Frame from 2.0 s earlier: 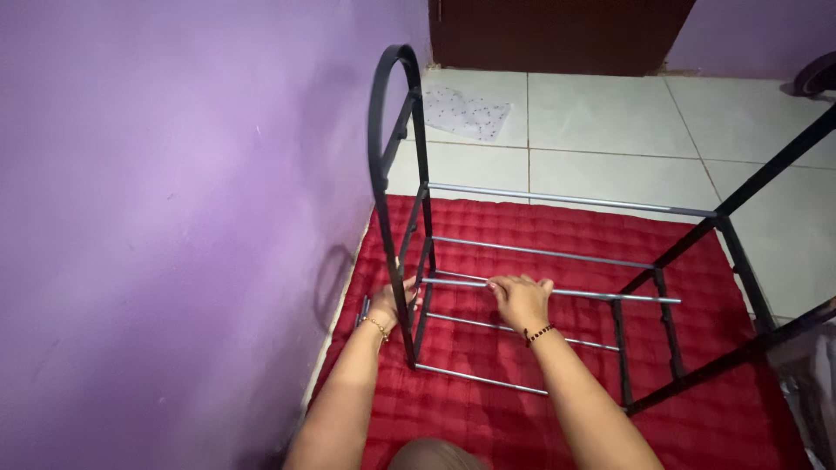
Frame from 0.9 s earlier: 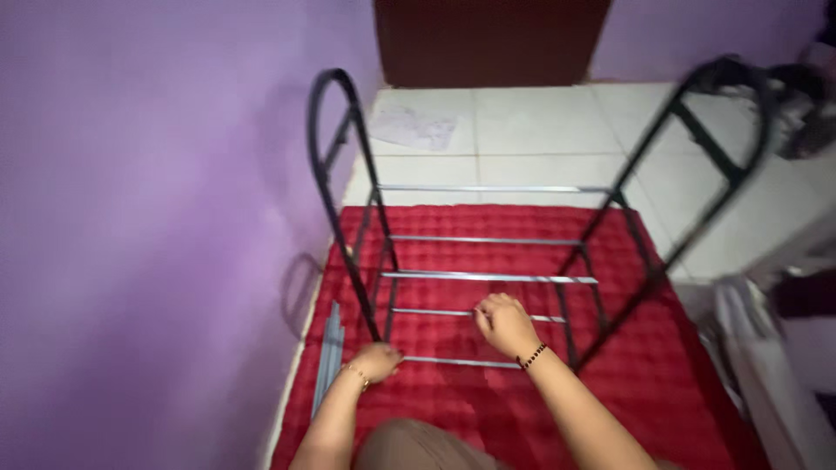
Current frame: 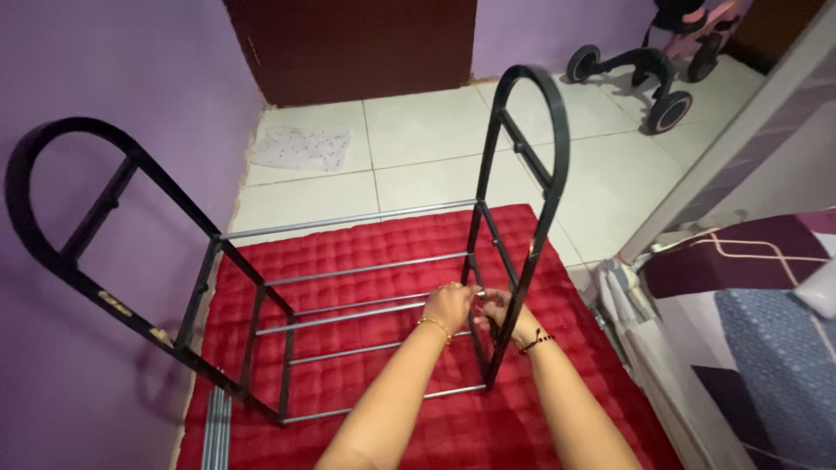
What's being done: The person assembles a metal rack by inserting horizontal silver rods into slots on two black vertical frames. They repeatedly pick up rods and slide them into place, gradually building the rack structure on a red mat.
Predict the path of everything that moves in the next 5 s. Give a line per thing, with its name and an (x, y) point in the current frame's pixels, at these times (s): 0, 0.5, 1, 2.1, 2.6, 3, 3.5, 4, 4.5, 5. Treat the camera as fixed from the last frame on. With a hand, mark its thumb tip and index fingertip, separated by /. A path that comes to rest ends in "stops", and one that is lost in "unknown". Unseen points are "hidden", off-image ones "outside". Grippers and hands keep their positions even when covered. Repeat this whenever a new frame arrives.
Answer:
left hand: (470, 295)/(475, 288) (469, 296)/(474, 294) (470, 294)/(469, 296) (474, 298)/(465, 290) (433, 339)/(422, 307) (285, 433)/(294, 403) outside outside outside outside/(183, 451)
right hand: (485, 307)/(481, 299) (489, 306)/(480, 296) (489, 305)/(481, 291) (481, 309)/(472, 301) (502, 350)/(508, 360) (276, 455)/(277, 412) outside outside outside outside/(201, 469)

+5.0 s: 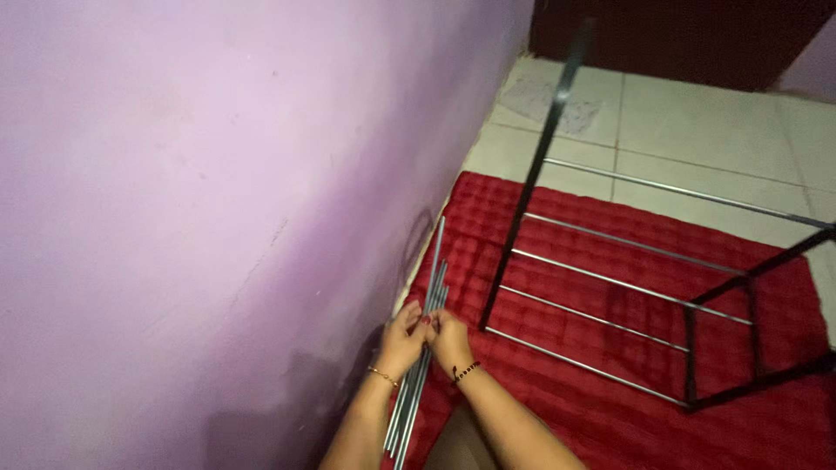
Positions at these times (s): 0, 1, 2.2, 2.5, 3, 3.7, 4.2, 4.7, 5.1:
silver metal rod: (423, 329) (619, 366) (644, 352) (642, 353) (635, 347) (628, 339) (622, 337) (614, 336) (614, 334)
left hand: (426, 320)/(417, 301) (520, 323)/(510, 304) (495, 277)/(483, 285) (494, 276)/(483, 284) (492, 281)/(483, 282) (475, 291)/(476, 281) (472, 294)/(477, 281) (468, 294)/(472, 281) (487, 304)/(475, 275)
right hand: (427, 322)/(428, 321) (584, 352)/(569, 325) (576, 329)/(575, 319) (575, 329)/(574, 319) (572, 325)/(568, 316) (571, 319)/(565, 312) (562, 317)/(553, 319) (557, 312)/(551, 322) (571, 308)/(565, 308)

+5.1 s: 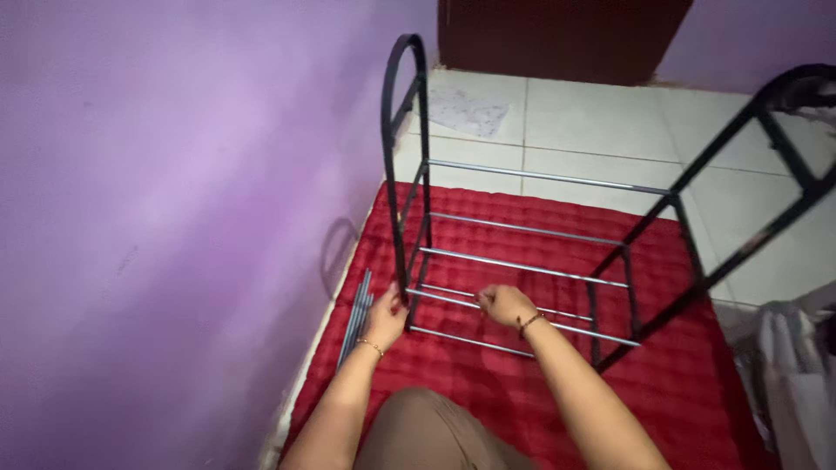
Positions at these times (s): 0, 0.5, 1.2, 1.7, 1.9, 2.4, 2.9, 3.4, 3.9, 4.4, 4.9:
silver metal rod: (521, 316) (520, 308) (503, 312) (505, 311) (502, 312) (497, 311) (494, 312) (496, 316) (522, 316) stops
left hand: (408, 308)/(395, 281) (547, 350)/(545, 314) (612, 333)/(612, 332) (611, 327)/(610, 330) (610, 326)/(608, 330) (609, 328)/(599, 330) (611, 330)/(602, 334) (616, 338)/(605, 338) (519, 341)/(525, 320) (316, 346)/(333, 335) (354, 397)/(357, 369)
right hand: (482, 298)/(479, 299) (596, 335)/(602, 341) (630, 329)/(631, 321) (634, 329)/(635, 326) (634, 329)/(634, 325) (628, 333)/(624, 327) (623, 335)/(617, 334) (627, 338)/(621, 333) (516, 344)/(527, 317) (348, 357)/(364, 332) (367, 364)/(378, 363)

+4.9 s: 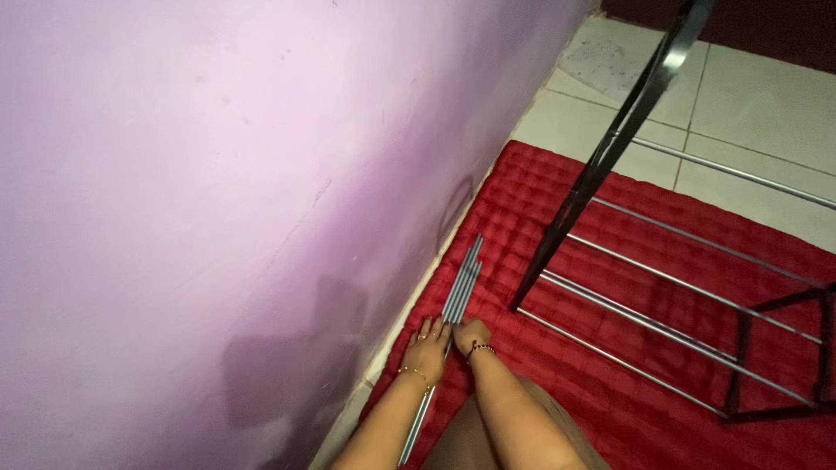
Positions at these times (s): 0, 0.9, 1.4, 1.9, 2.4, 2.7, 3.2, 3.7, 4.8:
silver metal rod: (445, 343) (452, 320) (565, 327) (746, 347) outside outside outside (807, 246) (799, 235)
left hand: (436, 351)/(444, 325) (450, 304)/(442, 275) (547, 307)/(536, 274) (608, 301)/(579, 236) (587, 219)/(551, 154) (581, 208)/(568, 161) (571, 203)/(574, 160) (565, 204)/(573, 159) (560, 208)/(569, 162)
right hand: (452, 322)/(461, 323) (467, 296)/(469, 288) (548, 315)/(547, 299) (692, 334)/(680, 284) (721, 240)/(707, 213) (710, 218)/(685, 194) (692, 205)/(685, 193) (682, 211)/(677, 198) (680, 199)/(672, 196)

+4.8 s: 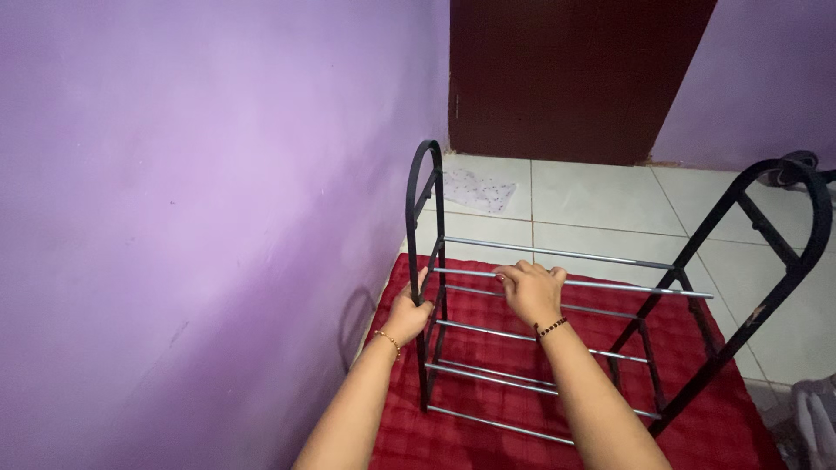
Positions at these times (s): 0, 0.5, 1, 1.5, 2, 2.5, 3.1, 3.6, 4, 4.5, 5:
silver metal rod: (572, 283) (574, 282) (567, 290) (572, 294) (572, 294) (543, 286) (542, 288) (537, 286) stops
left hand: (428, 305)/(425, 268) (426, 308)/(425, 270) (429, 304)/(424, 264) (448, 345)/(430, 349) (663, 327)/(672, 296) (669, 304)/(668, 301) (664, 304)/(667, 305) (656, 299)/(659, 299) stops
right hand: (502, 277)/(497, 276) (501, 274)/(496, 278) (498, 276)/(494, 277) (559, 332)/(561, 304) (751, 320)/(742, 312) (686, 312)/(672, 305) (687, 314)/(676, 304) (685, 312)/(674, 300) stops

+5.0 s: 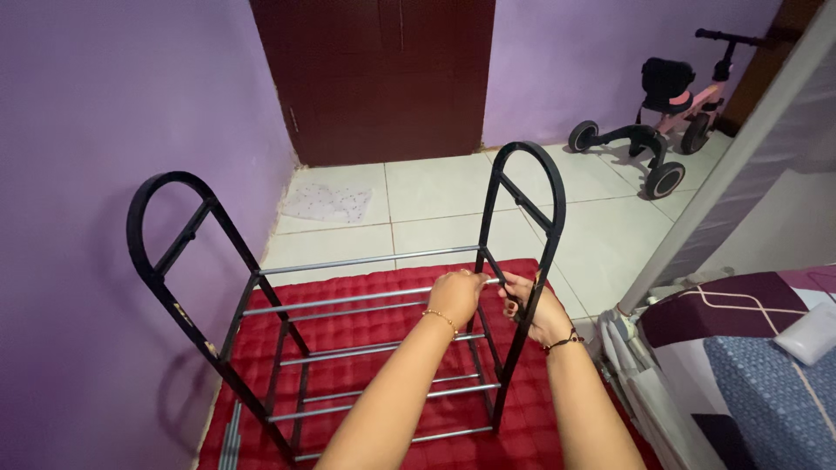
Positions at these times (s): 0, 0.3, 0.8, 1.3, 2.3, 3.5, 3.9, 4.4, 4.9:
left hand: (480, 282)/(484, 279) (479, 283)/(484, 280) (478, 282)/(483, 279) (479, 282)/(484, 280) (480, 283)/(485, 279) (486, 282)/(486, 285) (489, 289)/(488, 266) (377, 425)/(381, 389) outside
right hand: (509, 285)/(500, 274) (508, 285)/(500, 273) (506, 287)/(499, 274) (507, 285)/(499, 274) (508, 284)/(501, 273) (503, 289)/(497, 278) (514, 287)/(507, 285) (392, 405)/(396, 398) outside

